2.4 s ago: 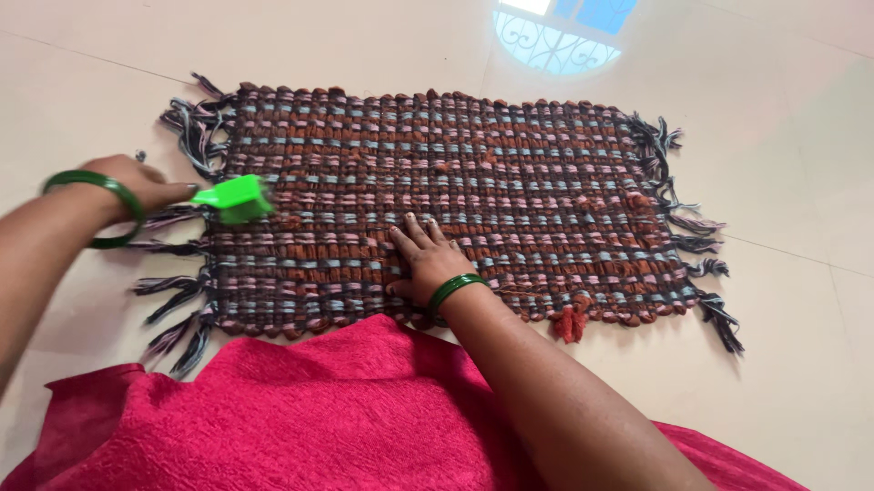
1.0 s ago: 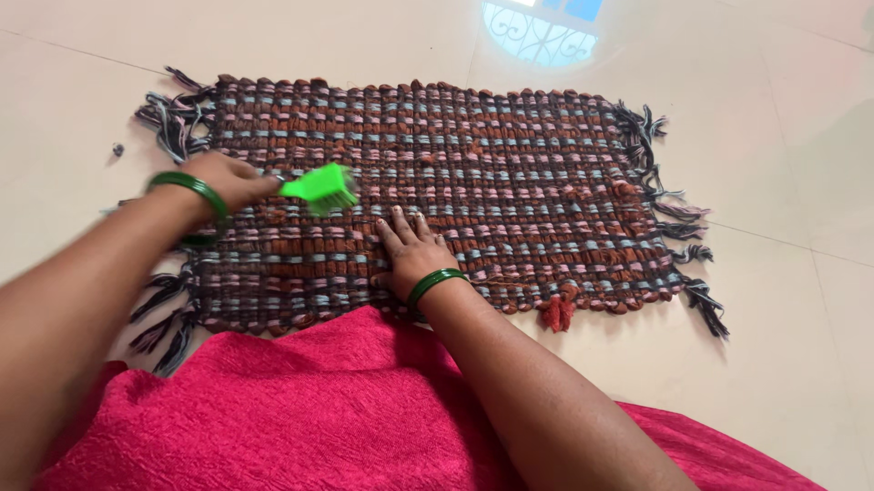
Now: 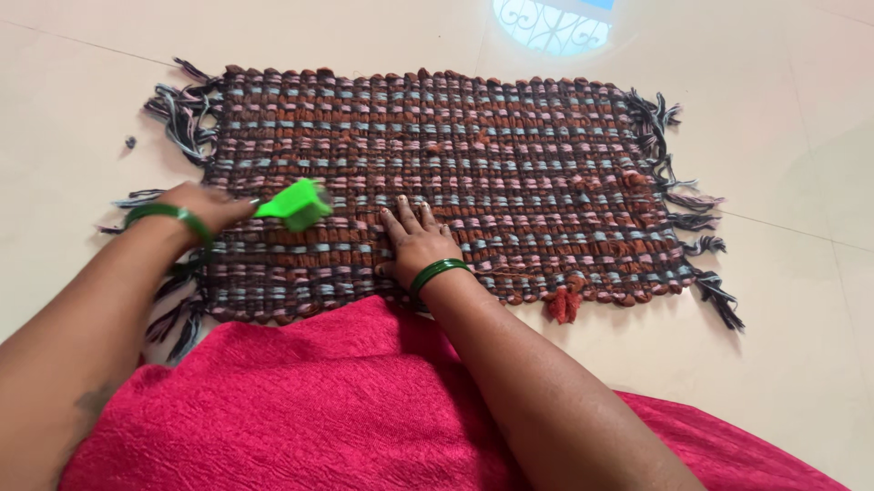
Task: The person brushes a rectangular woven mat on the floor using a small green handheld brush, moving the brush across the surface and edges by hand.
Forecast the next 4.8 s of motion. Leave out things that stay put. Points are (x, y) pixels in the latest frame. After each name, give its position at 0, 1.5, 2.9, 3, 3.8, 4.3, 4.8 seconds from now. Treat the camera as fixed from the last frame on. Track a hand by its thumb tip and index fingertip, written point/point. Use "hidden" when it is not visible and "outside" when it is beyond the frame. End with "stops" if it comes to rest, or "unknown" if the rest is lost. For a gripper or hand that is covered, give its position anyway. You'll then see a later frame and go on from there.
small green handheld brush: (287, 203) (334, 145) (307, 187) (312, 180) (298, 184) (379, 196) (339, 166)
left hand: (255, 206)/(231, 205) (295, 149)/(276, 168) (286, 193)/(259, 191) (286, 183)/(259, 179) (277, 183)/(243, 174) (358, 192)/(337, 189) (310, 173)/(284, 165)
right hand: (381, 269)/(384, 209) (424, 281)/(403, 211) (427, 285)/(409, 210) (427, 284)/(409, 209) (427, 282)/(409, 208) (426, 251)/(435, 194) (432, 284)/(442, 207)

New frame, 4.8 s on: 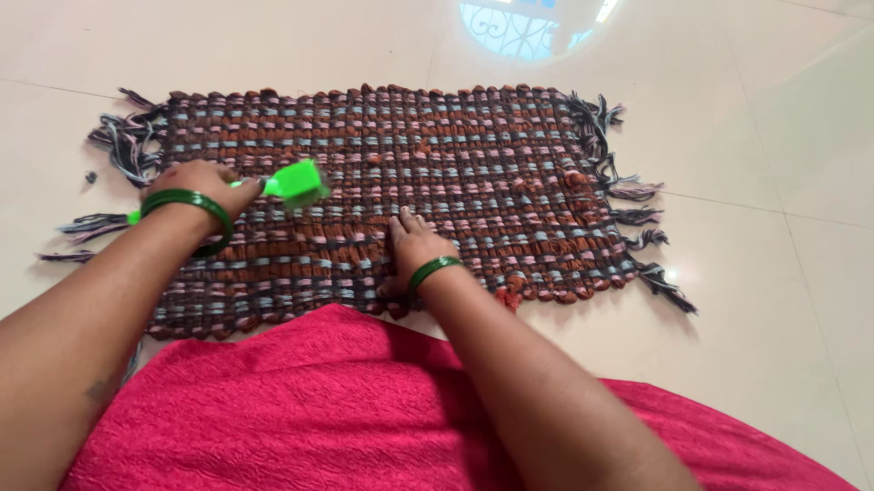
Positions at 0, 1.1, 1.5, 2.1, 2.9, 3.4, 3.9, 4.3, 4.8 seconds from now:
small green handheld brush: (287, 183) (345, 204) (258, 216) (352, 224) (375, 193) (317, 229) (392, 206) (328, 212) (407, 217)
left hand: (254, 193)/(229, 186) (320, 203)/(298, 202) (231, 219)/(204, 212) (330, 222)/(308, 223) (351, 195)/(324, 200) (295, 228)/(253, 223) (369, 208)/(347, 215) (311, 211)/(280, 208) (388, 220)/(365, 215)
right hand: (388, 297)/(395, 218) (419, 263)/(410, 218) (425, 278)/(416, 221) (421, 296)/(431, 218) (444, 323)/(444, 239) (454, 275)/(448, 242) (456, 268)/(445, 245) (458, 279)/(459, 231) (457, 284)/(461, 234)

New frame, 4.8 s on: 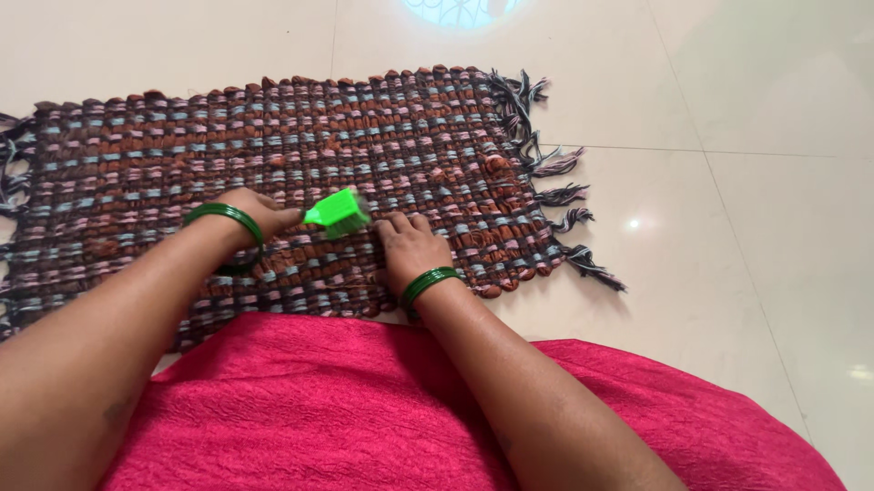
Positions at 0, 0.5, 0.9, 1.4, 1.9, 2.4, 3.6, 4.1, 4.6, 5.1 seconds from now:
small green handheld brush: (328, 211) (240, 174) (346, 202) (245, 201) (345, 202) (250, 200) (361, 198) (243, 197) (256, 188) (356, 167)
left hand: (305, 217)/(284, 214) (209, 183)/(181, 182) (317, 211)/(300, 211) (213, 207)/(182, 207) (315, 207)/(295, 204) (222, 206)/(189, 203) (326, 199)/(306, 197) (214, 205)/(182, 203) (232, 187)/(184, 182) (320, 183)/(315, 206)
right hand: (380, 277)/(380, 224) (382, 277)/(379, 225) (382, 274)/(381, 223) (371, 274)/(368, 227) (403, 267)/(401, 210) (402, 275)/(398, 211) (407, 266)/(399, 213) (387, 275)/(386, 219) (420, 285)/(406, 253) (416, 264)/(413, 213)

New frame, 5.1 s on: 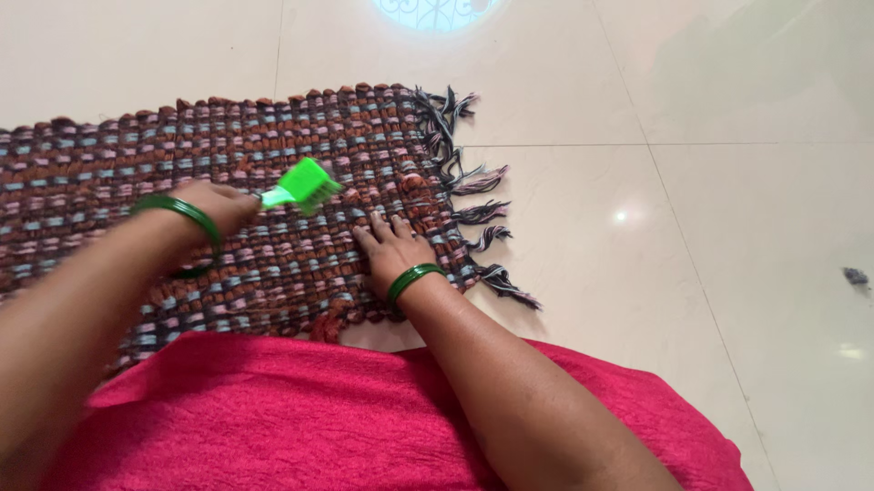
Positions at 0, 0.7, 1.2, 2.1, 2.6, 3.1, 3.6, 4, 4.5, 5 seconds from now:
small green handheld brush: (296, 185) (272, 218) (293, 224) (297, 218) (363, 196) (299, 210) (374, 200) (350, 202) (338, 208) (356, 174)
left hand: (258, 204)/(256, 226) (231, 227)/(215, 236) (255, 231)/(239, 233) (266, 223)/(245, 228) (329, 202)/(309, 209) (273, 207)/(251, 207) (348, 204)/(328, 210) (320, 204)/(298, 208) (310, 211)/(289, 214) (326, 185)/(304, 188)
right hand: (364, 279)/(359, 228) (380, 278)/(391, 220) (373, 294)/(408, 213) (372, 296)/(413, 196) (386, 281)/(418, 190) (384, 279)/(424, 183) (384, 278)/(431, 180) (396, 265)/(437, 183) (413, 251)/(448, 176) (414, 258)/(437, 173)

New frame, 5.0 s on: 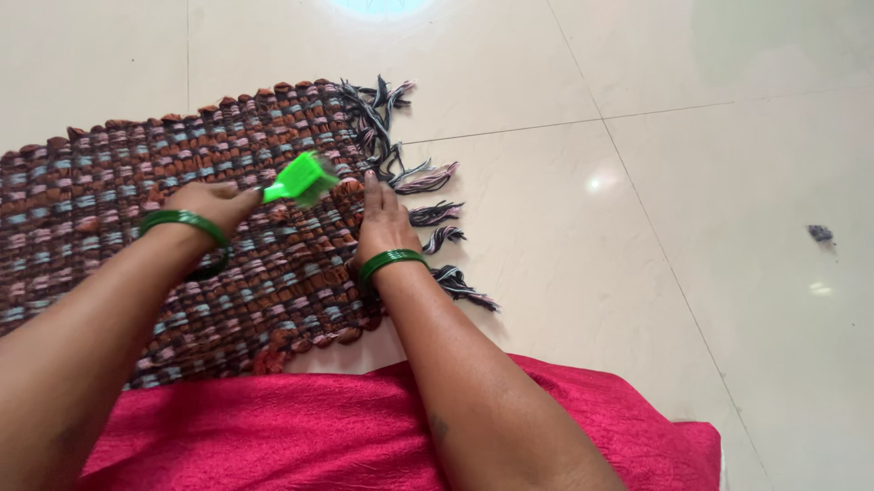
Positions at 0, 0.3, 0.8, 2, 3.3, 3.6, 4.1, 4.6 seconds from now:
small green handheld brush: (294, 180) (318, 187) (273, 191) (285, 201) (209, 220) (208, 185) (239, 222) (238, 196)
left hand: (260, 196)/(241, 202) (287, 200)/(268, 205) (236, 200)/(215, 203) (248, 211)/(235, 221) (164, 235)/(151, 233) (166, 207)/(158, 213) (196, 235)/(186, 238) (196, 214)/(194, 223)
right hand: (364, 261)/(377, 170) (357, 260)/(361, 166) (352, 257)/(365, 170) (339, 252)/(336, 192) (339, 247)/(350, 190) (339, 258)/(342, 196) (339, 280)/(336, 203) (334, 282)/(335, 199)

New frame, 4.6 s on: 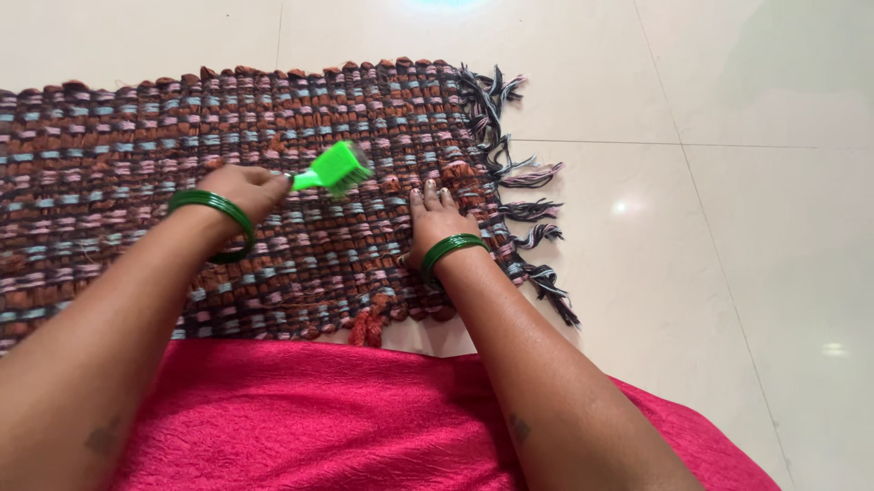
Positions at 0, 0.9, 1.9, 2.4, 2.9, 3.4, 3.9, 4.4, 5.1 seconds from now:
small green handheld brush: (325, 170) (325, 199) (266, 209) (239, 186) (271, 217) (292, 196) (253, 210) (283, 213) (256, 182)
left hand: (287, 181)/(278, 190) (290, 198)/(272, 201) (229, 217)/(213, 218) (193, 194)/(182, 202) (235, 221)/(224, 217) (250, 205)/(246, 219) (217, 213)/(203, 210) (249, 215)/(239, 218) (213, 181)/(207, 202)
right hand: (404, 267)/(417, 188) (406, 268)/(415, 193) (404, 271)/(416, 194) (402, 263)/(396, 197) (394, 283)/(408, 202) (380, 238)/(356, 206) (394, 243)/(368, 207) (404, 260)/(371, 209) (397, 242)/(371, 206)

